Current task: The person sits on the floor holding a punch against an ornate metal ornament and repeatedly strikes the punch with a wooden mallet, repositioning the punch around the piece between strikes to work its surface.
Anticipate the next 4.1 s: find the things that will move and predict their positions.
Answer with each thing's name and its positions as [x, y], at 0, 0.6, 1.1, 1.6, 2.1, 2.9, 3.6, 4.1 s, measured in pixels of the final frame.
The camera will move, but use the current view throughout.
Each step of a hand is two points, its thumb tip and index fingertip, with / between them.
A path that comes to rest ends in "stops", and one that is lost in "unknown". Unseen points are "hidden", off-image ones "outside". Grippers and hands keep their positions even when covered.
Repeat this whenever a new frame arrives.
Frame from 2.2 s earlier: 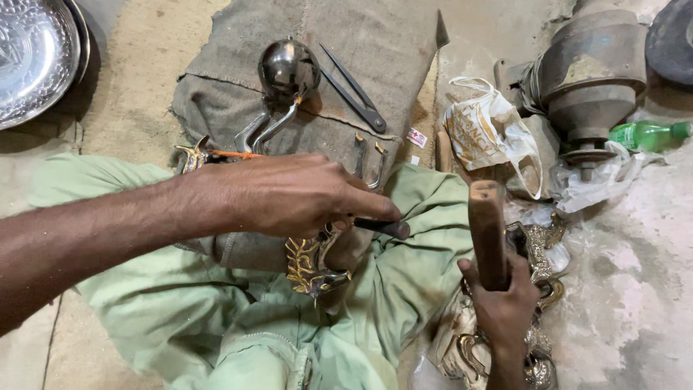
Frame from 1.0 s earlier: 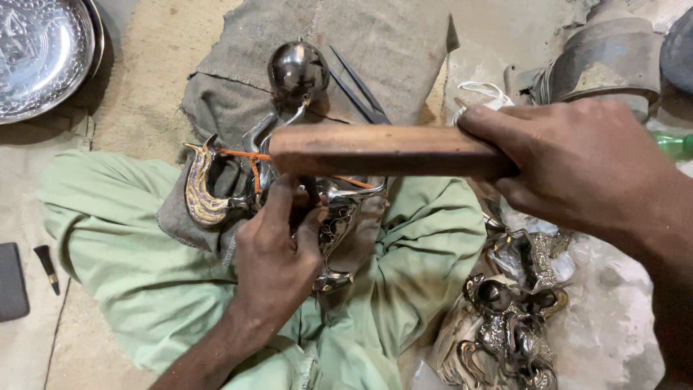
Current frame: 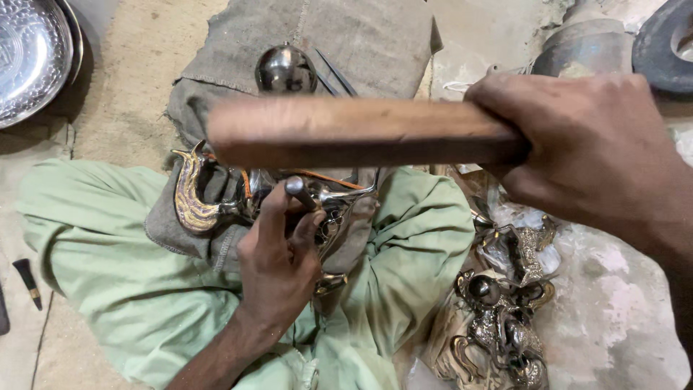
wooden mallet stick: [368, 132] [425, 144] [447, 179] [471, 216] [511, 276] [469, 165] [429, 107] [450, 288]
dark-handled metal punch: [304, 198] [327, 190] [346, 187] [386, 205] [390, 236] [361, 181] [335, 183] [305, 178]
left hand: [310, 216]/[293, 178] [310, 216]/[317, 166] [325, 216]/[341, 172] [350, 202]/[397, 193] [346, 221]/[391, 223] [319, 210]/[367, 173] [321, 213]/[329, 170] [327, 206]/[302, 166]
right hand: [472, 155]/[472, 104] [498, 191]/[501, 156] [486, 222]/[489, 180] [461, 241]/[487, 217] [465, 243]/[493, 236] [472, 206]/[488, 173] [477, 180]/[473, 140] [438, 279]/[435, 276]

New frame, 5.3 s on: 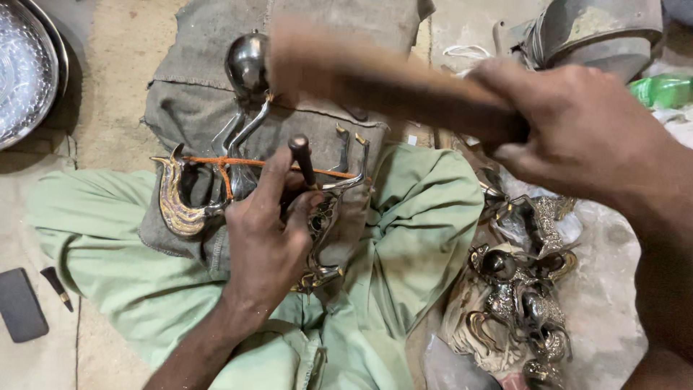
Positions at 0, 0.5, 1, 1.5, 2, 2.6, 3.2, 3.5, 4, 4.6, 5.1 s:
wooden mallet stick: [401, 87] [431, 142] [450, 182] [479, 219] [452, 217] [358, 153] [351, 137] [452, 113] [447, 256] [468, 327] [428, 325]
dark-handled metal punch: [304, 164] [325, 166] [350, 189] [377, 208] [378, 206] [259, 198] [272, 193] [305, 185] [347, 236] [341, 271] [337, 277]
left hand: [310, 195]/[295, 143] [300, 205]/[319, 143] [306, 218]/[352, 166] [338, 218]/[394, 194] [322, 212]/[388, 186] [287, 213]/[234, 177] [289, 209]/[255, 169] [292, 214]/[300, 163] [291, 232]/[370, 221] [314, 277]/[347, 265] [316, 264]/[346, 273]
right hand: [483, 134]/[474, 80] [502, 171]/[492, 135] [486, 214]/[495, 166] [444, 250]/[473, 233] [446, 248]/[470, 224] [449, 158]/[432, 119] [459, 144]/[442, 89] [500, 198]/[495, 155] [441, 275]/[469, 263] [409, 277]/[426, 287] [406, 288]/[431, 292]

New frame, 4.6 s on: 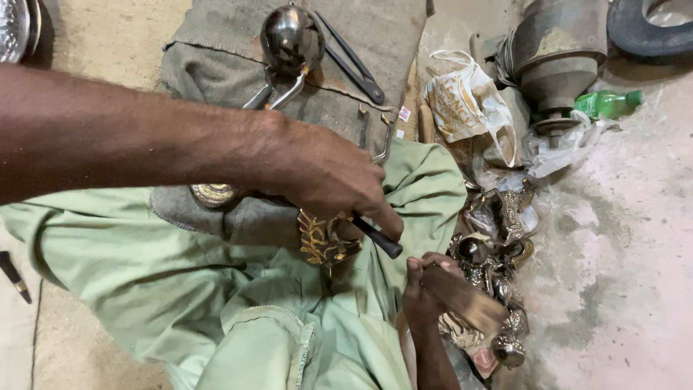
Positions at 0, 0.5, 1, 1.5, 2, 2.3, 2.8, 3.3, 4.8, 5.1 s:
wooden mallet stick: [463, 297] [431, 296] [415, 278] [414, 251] [479, 277] [494, 280] [442, 239] [481, 185] [452, 142] [481, 149]
dark-handled metal punch: [376, 236] [371, 242] [375, 239] [385, 227] [393, 215] [394, 212] [392, 203] [343, 131] [376, 141] [387, 145]
left hand: [352, 241]/[379, 231] [352, 229]/[377, 239] [351, 238]/[368, 232] [364, 229]/[383, 224] [361, 214]/[410, 212] [358, 209]/[407, 206] [342, 190]/[405, 190] [352, 167]/[350, 105] [336, 175]/[375, 119] [345, 174]/[395, 123]
right hand: [406, 256]/[427, 263] [407, 264]/[435, 265] [398, 257]/[413, 258] [386, 267]/[407, 265] [414, 272]/[437, 268] [422, 264]/[445, 256] [418, 259]/[440, 255] [439, 230]/[465, 217] [510, 190]/[515, 145] [494, 193]/[513, 156]

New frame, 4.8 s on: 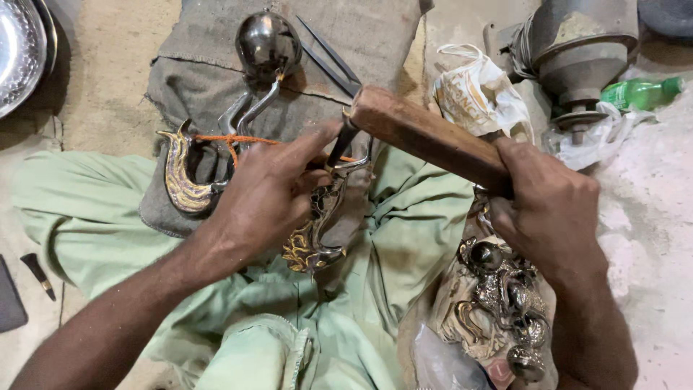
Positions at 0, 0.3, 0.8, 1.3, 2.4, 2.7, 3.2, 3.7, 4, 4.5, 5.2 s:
wooden mallet stick: [433, 141] [465, 147] [465, 194] [478, 231] [419, 249] [446, 243] [442, 242] [492, 212] [471, 178] [398, 88] [408, 91]
dark-handled metal punch: [341, 144] [351, 148] [363, 186] [370, 198] [366, 211] [373, 184] [375, 205] [371, 187] [334, 117] [304, 127] [319, 131]
left hand: [303, 181]/[337, 121] [311, 179]/[357, 125] [319, 191]/[378, 171] [326, 193]/[384, 188] [328, 195]/[385, 201] [352, 193]/[395, 173] [326, 187]/[387, 191] [311, 186]/[387, 173] [318, 161]/[347, 106] [316, 160]/[290, 98] [320, 166]/[311, 109]
right hand: [498, 190]/[499, 142] [480, 195]/[498, 154] [440, 233]/[469, 207] [433, 254]/[460, 244] [399, 267]/[431, 254] [411, 262]/[442, 250] [427, 251]/[457, 239] [439, 233]/[456, 231] [439, 227]/[468, 204] [465, 125]/[461, 73] [497, 118]/[478, 71]

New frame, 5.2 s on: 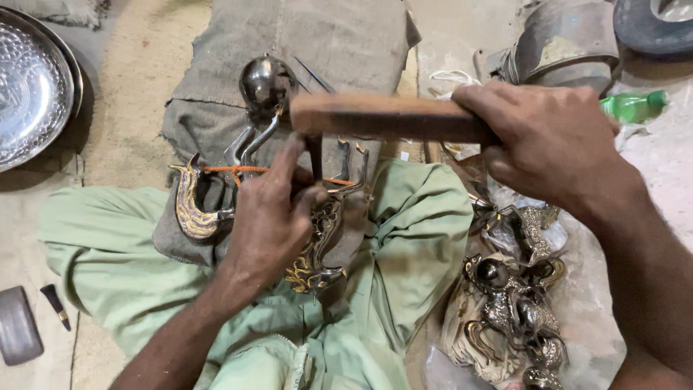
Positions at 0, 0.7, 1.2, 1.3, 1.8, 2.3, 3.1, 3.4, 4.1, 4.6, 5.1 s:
wooden mallet stick: [398, 118] [424, 159] [492, 217] [435, 228] [444, 253] [434, 259] [428, 199] [413, 147] [370, 93] [417, 99] [550, 120]
dark-handled metal punch: [316, 158] [340, 168] [369, 195] [365, 199] [373, 207] [363, 213] [355, 173] [302, 154] [303, 149] [326, 145] [355, 167]
left hand: [318, 191]/[307, 139] [304, 201]/[339, 145] [339, 207]/[384, 178] [331, 204]/[381, 185] [335, 202]/[385, 200] [327, 201]/[380, 207] [307, 191]/[364, 158] [311, 179]/[292, 129] [305, 176]/[289, 127] [318, 180]/[322, 126] [306, 195]/[362, 148]
right hand: [484, 140]/[462, 98] [482, 198]/[481, 154] [447, 234]/[470, 220] [437, 250]/[464, 228] [419, 266]/[447, 252] [425, 260]/[450, 250] [431, 236]/[449, 201] [439, 187]/[452, 138] [472, 101]/[436, 58] [486, 142]/[472, 95] [464, 201]/[482, 193]

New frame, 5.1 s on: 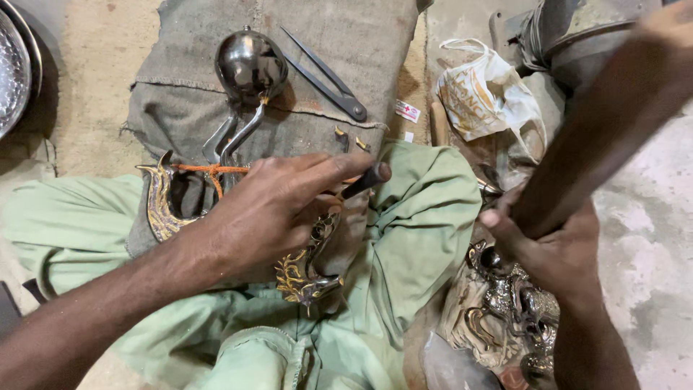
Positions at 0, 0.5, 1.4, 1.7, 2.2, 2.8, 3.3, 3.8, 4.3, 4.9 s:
wooden mallet stick: [601, 125] [463, 239] [525, 328] [478, 246] [554, 280] [510, 209] [467, 171] [402, 26] [424, 87] [507, 116]
dark-handled metal punch: [364, 182] [385, 217] [383, 244] [389, 215] [391, 227] [391, 196] [324, 145] [300, 164] [326, 156] [372, 165]
left hand: [306, 212]/[373, 161] [336, 211]/[405, 199] [350, 229]/[391, 236] [343, 210]/[417, 203] [355, 208]/[403, 215] [330, 204]/[403, 179] [327, 184]/[325, 116] [320, 189]/[283, 137] [328, 195]/[314, 130] [335, 194]/[378, 137]
right hand: [486, 214]/[507, 204] [453, 269]/[491, 245] [449, 275]/[465, 276] [441, 271]/[478, 256] [464, 262]/[502, 250] [457, 242]/[483, 227] [458, 225]/[490, 185] [500, 114]/[498, 47] [557, 140]/[535, 74] [506, 202]/[532, 152]

